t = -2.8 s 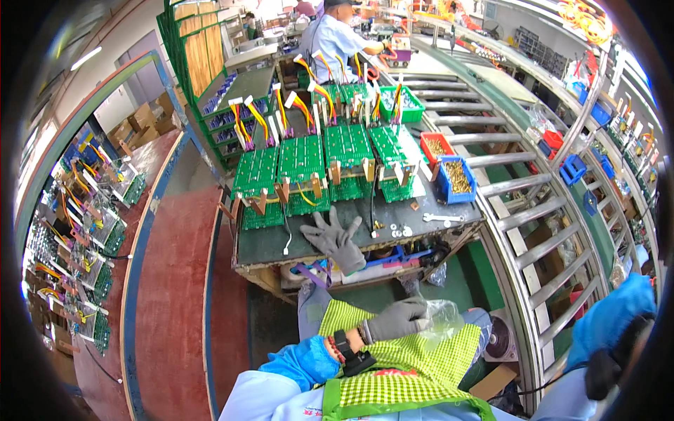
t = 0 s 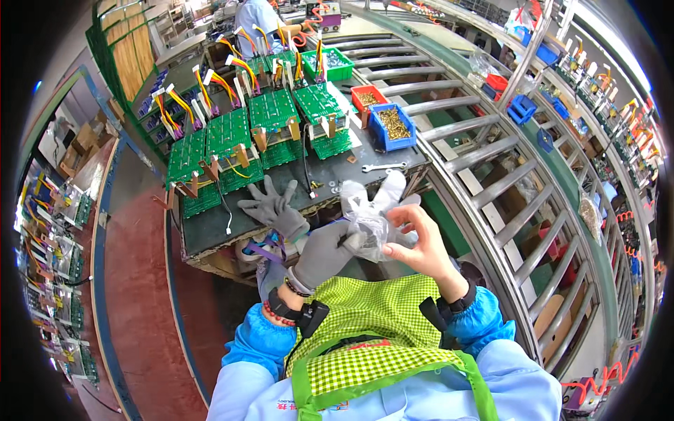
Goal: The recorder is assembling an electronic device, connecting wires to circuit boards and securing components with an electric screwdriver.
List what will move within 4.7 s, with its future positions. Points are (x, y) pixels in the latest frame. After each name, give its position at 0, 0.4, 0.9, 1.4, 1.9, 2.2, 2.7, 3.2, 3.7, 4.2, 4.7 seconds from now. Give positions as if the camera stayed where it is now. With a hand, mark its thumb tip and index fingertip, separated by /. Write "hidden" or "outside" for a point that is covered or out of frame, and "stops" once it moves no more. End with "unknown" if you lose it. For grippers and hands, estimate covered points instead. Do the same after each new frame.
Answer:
clear plastic glove: (371, 216) (372, 237) (373, 238) (375, 232) (364, 242) (363, 229) (384, 215) (386, 196) (385, 185) (388, 189) (384, 170)
left hand: (359, 236)/(355, 234) (350, 241)/(345, 240) (367, 258)/(359, 262) (373, 268)/(366, 271) (379, 276)/(372, 275) (379, 267)/(372, 254) (385, 255)/(383, 246) (374, 235)/(375, 225) (365, 216)/(354, 216) (376, 230)/(367, 233) (377, 214)/(365, 213)
right hand: (380, 252)/(388, 217) (382, 262)/(387, 217) (377, 246)/(370, 244) (371, 243)/(374, 231) (374, 241)/(357, 248) (396, 227)/(370, 223) (403, 223)/(392, 207) (403, 208)/(396, 184) (419, 190)/(375, 150) (408, 171)/(386, 153) (351, 182)/(376, 149)

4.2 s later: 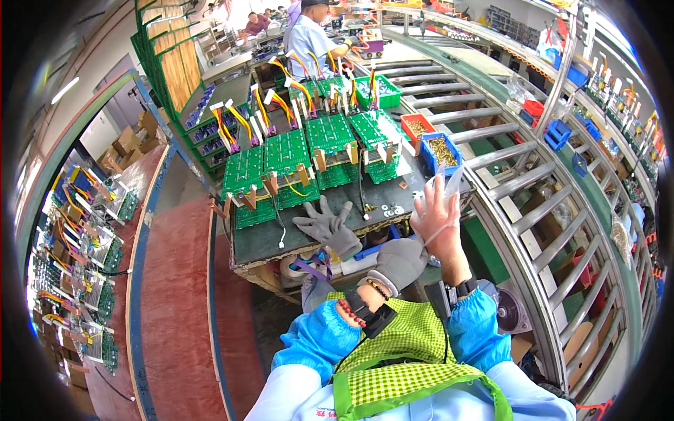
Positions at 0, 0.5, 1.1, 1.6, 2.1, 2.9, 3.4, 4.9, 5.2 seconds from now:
clear plastic glove: (437, 210) (434, 193) (426, 205) (424, 212) (424, 214) (435, 209) (437, 213) (448, 216) (450, 212)
left hand: (425, 249)/(416, 252) (428, 233)/(416, 232) (414, 237)/(410, 230) (415, 235)/(413, 232) (413, 238)/(410, 238) (424, 241)/(416, 225) (430, 251)/(422, 249) (434, 243)/(428, 239) (440, 253)/(437, 248)
right hand: (456, 194)/(435, 177) (403, 204)/(425, 173) (405, 236)/(401, 208) (408, 240)/(391, 210) (414, 233)/(401, 212) (420, 204)/(420, 188) (432, 211)/(429, 186) (500, 198)/(446, 158) (498, 194)/(444, 151)

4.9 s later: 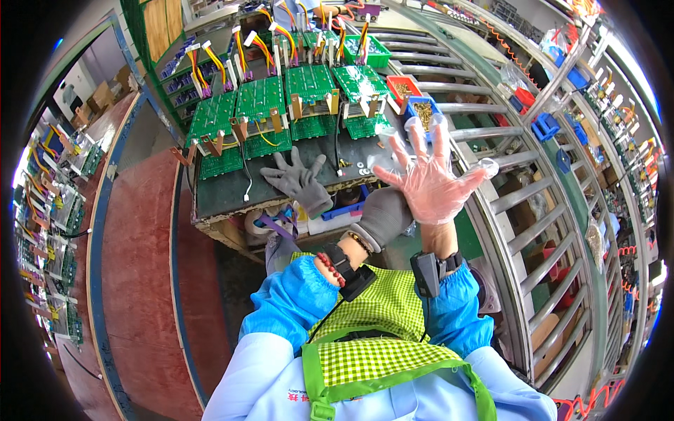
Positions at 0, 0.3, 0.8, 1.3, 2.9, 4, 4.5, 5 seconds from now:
clear plastic glove: (432, 181) (436, 177) (436, 180) (434, 178) (428, 191) (401, 211) (409, 217) (406, 230)
grey work glove: hidden hidden hidden hidden hidden (355, 221) (357, 232) (356, 247)
left hand: (412, 208)/(406, 204) (418, 219)/(416, 215) (413, 236)/(410, 233) (420, 209)/(418, 181) (433, 243)/(421, 239) (355, 183)/(376, 175) (373, 203)/(389, 187) (364, 211)/(395, 205)
right hand: (492, 170)/(439, 118) (494, 164)/(438, 111) (463, 160)/(430, 121) (407, 158)/(407, 160) (469, 157)/(414, 134) (386, 181)/(383, 184) (384, 187)/(379, 197) (382, 205)/(381, 209)

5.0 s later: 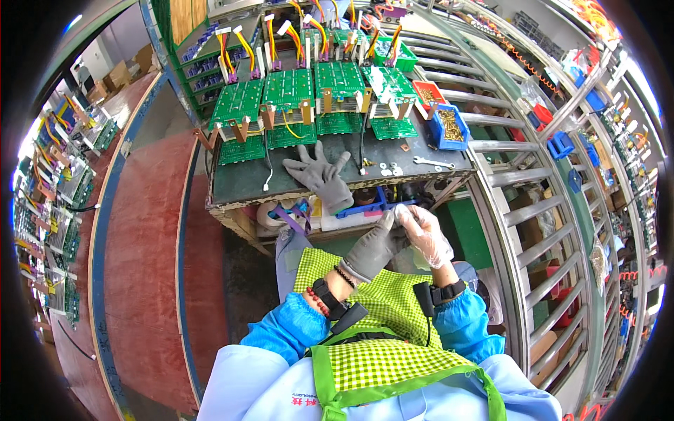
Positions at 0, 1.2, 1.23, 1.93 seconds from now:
clear plastic glove: (427, 236) (409, 237) (404, 241) hidden
grey work glove: (376, 247) (408, 141) stops
left hand: (389, 213)/(419, 211) (314, 270)/(310, 256) (315, 271)/(312, 258) (318, 277)/(317, 266)
right hand: (407, 209)/(404, 213) (396, 234)/(392, 222) (386, 240)/(385, 229) (300, 176)/(303, 155)

